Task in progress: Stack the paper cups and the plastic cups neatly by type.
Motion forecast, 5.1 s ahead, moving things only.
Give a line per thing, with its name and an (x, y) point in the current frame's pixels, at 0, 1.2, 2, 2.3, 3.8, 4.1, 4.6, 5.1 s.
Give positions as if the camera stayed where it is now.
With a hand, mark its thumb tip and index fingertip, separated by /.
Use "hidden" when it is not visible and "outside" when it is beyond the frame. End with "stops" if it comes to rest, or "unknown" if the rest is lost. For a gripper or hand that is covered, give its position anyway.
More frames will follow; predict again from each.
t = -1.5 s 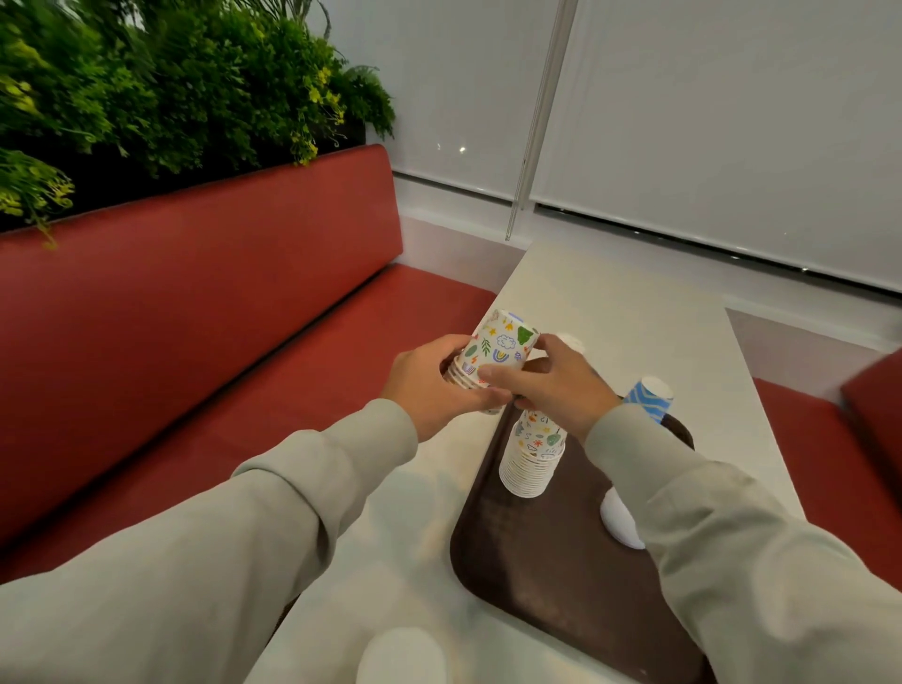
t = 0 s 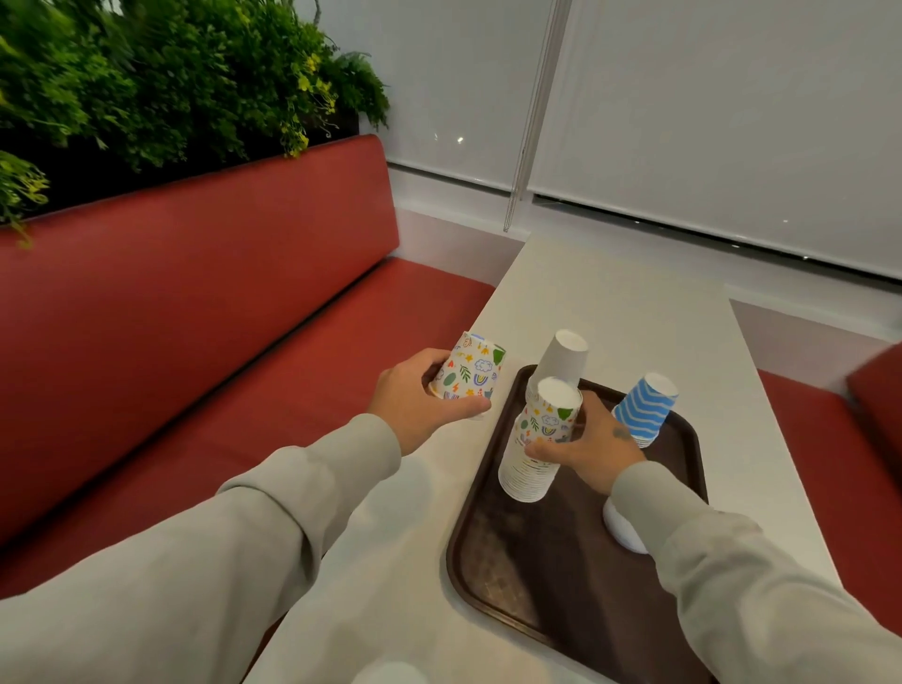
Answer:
floral paper cup stack: (468, 369) (484, 367) (499, 357) (535, 351) (548, 408) (551, 418) stops
floral paper cup: hidden (573, 332) (551, 416) (551, 416) hidden hidden hidden hidden
left hand: (487, 403)/(463, 362) (503, 404)/(476, 348) (519, 396)/(491, 344) (554, 389)/(532, 330) (530, 424)/(538, 362) (536, 396)/(537, 327) (614, 490)/(606, 372) outside
right hand: (526, 448)/(558, 398) (562, 320)/(592, 302) (554, 382)/(572, 337) (536, 339)/(567, 302) (540, 396)/(575, 360) (566, 374)/(596, 339) (693, 486)/(700, 430) outside

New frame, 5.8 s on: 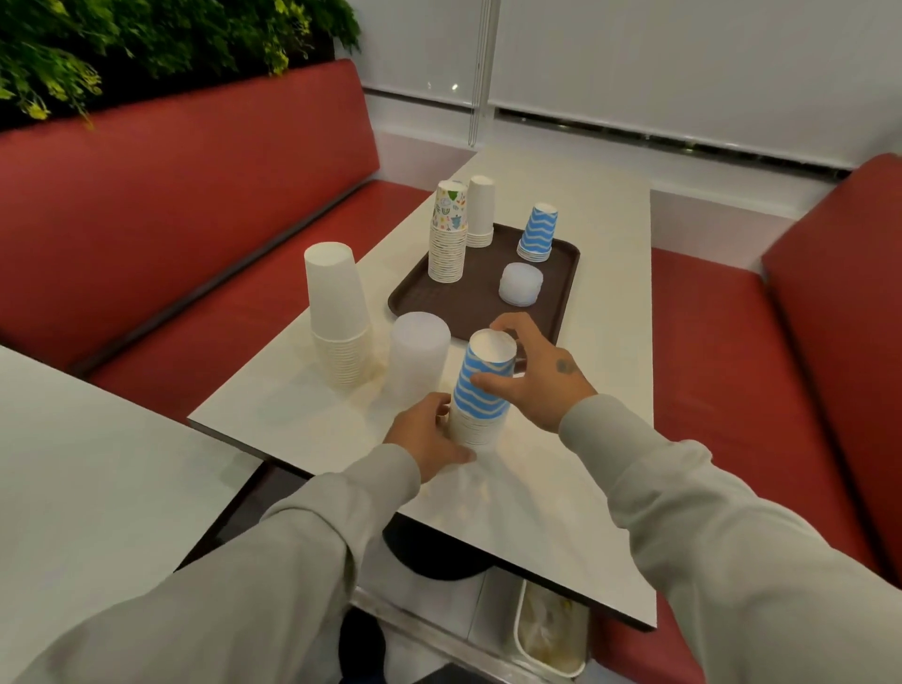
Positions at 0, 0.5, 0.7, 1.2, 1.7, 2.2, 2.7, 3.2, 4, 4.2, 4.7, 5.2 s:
blue zigzag paper cup stack: (481, 389) (499, 386) (513, 382) (546, 223) (462, 100) (403, 115) (431, 104) (516, 98) (514, 137) (508, 136) (500, 127) (503, 127)
blue zigzag paper cup: hidden hidden hidden hidden hidden hidden hidden hidden (581, 70) (576, 102) (545, 191) (530, 181)
left hand: (476, 456)/(453, 400) (510, 452)/(483, 399) (522, 451)/(495, 399) (553, 321)/(526, 250) (466, 187)/(444, 108) (402, 152)/(389, 119) (426, 130)/(418, 112) (509, 119)/(501, 102) (513, 145)/(505, 131) (511, 145)/(500, 133) (504, 132)/(494, 124) (508, 135)/(497, 122)
right hand: (475, 374)/(491, 334) (499, 367)/(513, 329) (515, 352)/(531, 319) (549, 167)/(583, 141) (436, 56)/(489, 24) (366, 100)/(427, 74) (407, 79)/(456, 61) (502, 80)/(539, 68) (568, 96)/(597, 83) (556, 122)/(588, 119) (531, 207)/(557, 195) (553, 138)/(571, 127)

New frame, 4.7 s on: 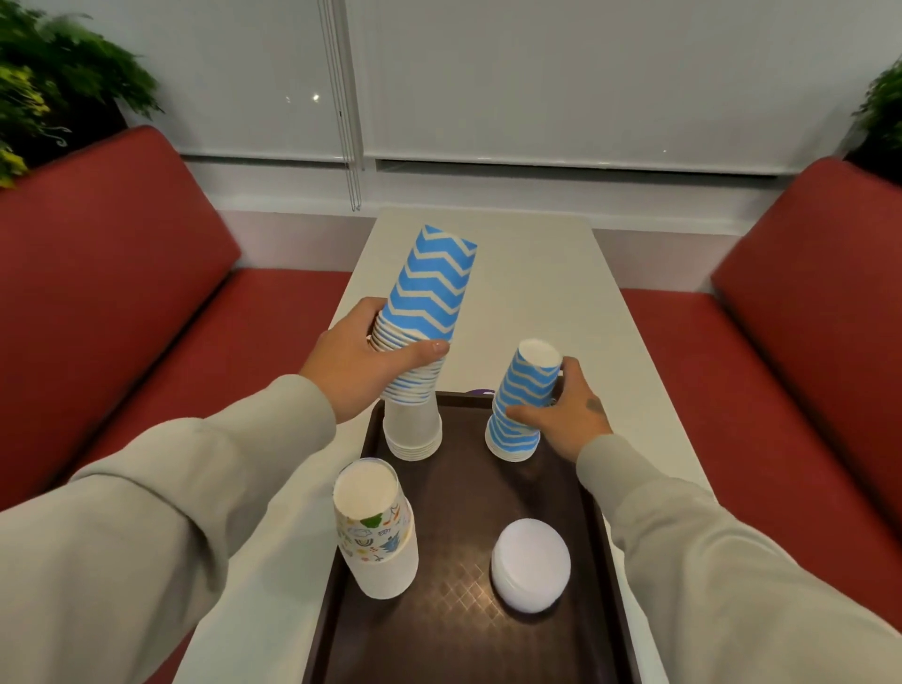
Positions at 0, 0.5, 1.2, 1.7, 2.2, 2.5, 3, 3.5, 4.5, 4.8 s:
blue zigzag paper cup stack: (424, 310) (433, 316) (450, 322) (429, 348) (413, 345) (412, 346) (425, 334) (425, 331) (413, 353) (408, 349)
blue zigzag paper cup: (527, 385) (515, 418) (515, 418) (515, 418) hidden hidden hidden hidden hidden hidden
blue zigzag paper cup: hidden hidden hidden (555, 269) (531, 375) (520, 409) (487, 430) stops
left hand: (442, 339)/(411, 306) (455, 353)/(419, 306) (462, 372)/(428, 324) (436, 386)/(404, 334) (426, 380)/(391, 335) (423, 382)/(389, 335) (442, 377)/(404, 321) (435, 385)/(404, 317) (434, 377)/(412, 331) (425, 370)/(406, 329)
right hand: (506, 409)/(539, 369) (533, 321)/(556, 287) (429, 331)/(453, 300) (509, 293)/(528, 268) (509, 405)/(542, 363) (508, 430)/(539, 382) (447, 322)/(468, 314) (395, 351)/(425, 311) (438, 323)/(459, 293) (432, 314)/(455, 286)

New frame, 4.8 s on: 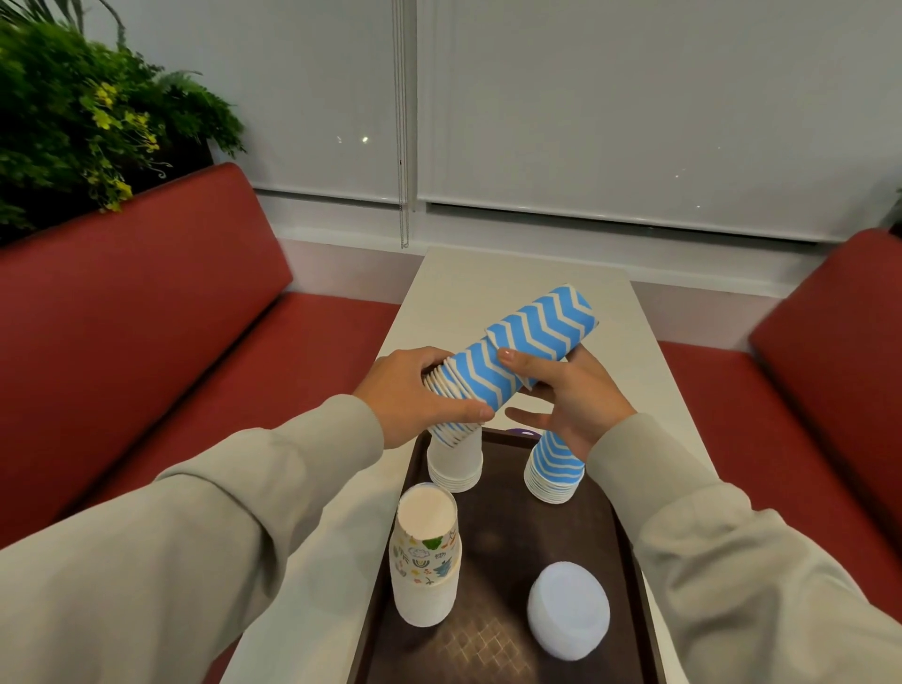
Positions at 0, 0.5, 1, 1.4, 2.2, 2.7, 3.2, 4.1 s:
blue zigzag paper cup stack: (472, 385) (457, 368) (469, 372) (484, 376) (471, 390) (477, 388) (496, 384) (482, 383)
blue zigzag paper cup: (543, 330) (594, 320) (566, 439) (563, 445) (563, 445) hidden hidden hidden
blue zigzag paper cup: hidden hidden hidden hidden (581, 334) (580, 414) (571, 446) hidden
left hand: (490, 406)/(471, 367) (459, 399)/(437, 364) (473, 402)/(450, 363) (490, 409)/(465, 365) (472, 422)/(448, 370) (482, 418)/(455, 370) (502, 414)/(474, 365) (491, 408)/(462, 370)
right hand: (498, 355)/(516, 331) (548, 347)/(578, 318) (549, 462)/(585, 419) (562, 355)/(583, 335) (586, 307)/(596, 319) (558, 411)/(597, 376) (561, 336)/(563, 351) (567, 389)/(613, 355)

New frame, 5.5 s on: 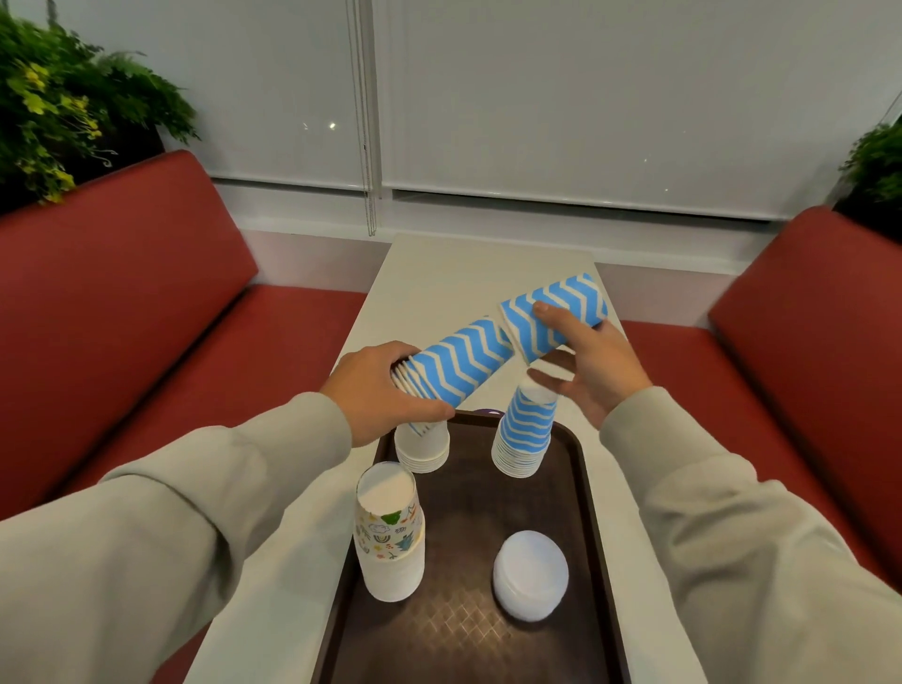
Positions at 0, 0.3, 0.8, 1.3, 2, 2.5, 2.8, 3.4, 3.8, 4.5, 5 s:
blue zigzag paper cup stack: (451, 368) (442, 362) (458, 362) (448, 370) (447, 361) (472, 363) (454, 374) (442, 358) (452, 363) (468, 363) (441, 368)
blue zigzag paper cup: (554, 316) (551, 354) (528, 415) (528, 415) hidden hidden hidden hidden hidden hidden hidden
blue zigzag paper cup: hidden hidden hidden (514, 322) (532, 399) (528, 419) (528, 419) hidden hidden hidden hidden
blue zigzag paper cup: hidden hidden hidden hidden hidden hidden (497, 350) (546, 369) (529, 412) stops
left hand: (451, 406)/(428, 353) (445, 395)/(421, 353) (460, 397)/(435, 351) (459, 398)/(436, 352) (454, 394)/(428, 350) (481, 401)/(457, 348) (478, 401)/(446, 347) (450, 389)/(418, 347) (466, 395)/(432, 349) (473, 399)/(447, 348) (444, 401)/(418, 360)
right hand: (529, 310)/(539, 305) (526, 361)/(563, 336) (528, 359)/(563, 334) (536, 302)/(551, 300) (524, 391)/(561, 352) (499, 333)/(517, 329) (506, 329)/(526, 322) (535, 363)/(575, 323) (535, 340)/(555, 328) (517, 322)/(525, 318) (580, 295)/(589, 294)

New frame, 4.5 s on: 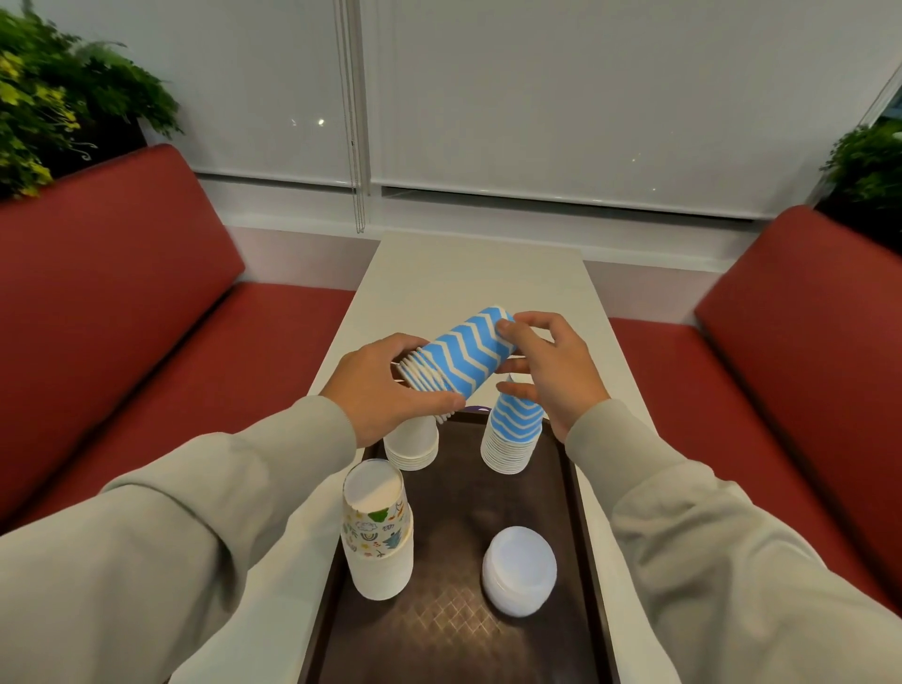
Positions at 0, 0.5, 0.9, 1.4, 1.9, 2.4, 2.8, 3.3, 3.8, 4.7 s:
blue zigzag paper cup stack: (457, 360) (430, 365) (430, 357) (449, 359) (459, 361) (434, 364) (443, 362) (465, 364) (439, 366) (432, 360)
blue zigzag paper cup: hidden (540, 320) (532, 376) (515, 405) (515, 405) (515, 405) hidden hidden hidden hidden
blue zigzag paper cup: hidden hidden hidden hidden hidden (545, 323) (518, 397) (521, 404) (521, 404) hidden
blue zigzag paper cup: hidden hidden hidden hidden hidden hidden hidden hidden (532, 314) (515, 398)
left hand: (461, 396)/(435, 345) (432, 398)/(406, 356) (433, 391)/(406, 354) (453, 393)/(425, 344) (465, 394)/(432, 334) (436, 394)/(410, 355) (451, 394)/(417, 355) (472, 396)/(446, 351) (445, 393)/(421, 360) (440, 384)/(415, 356)
right hand: (505, 319)/(513, 314) (568, 292)/(577, 290) (535, 362)/(548, 345) (525, 326)/(530, 331) (491, 318)/(507, 317) (553, 301)/(578, 296) (510, 389)/(532, 372) (509, 311)/(519, 315) (561, 278)/(575, 285) (513, 387)/(530, 372)

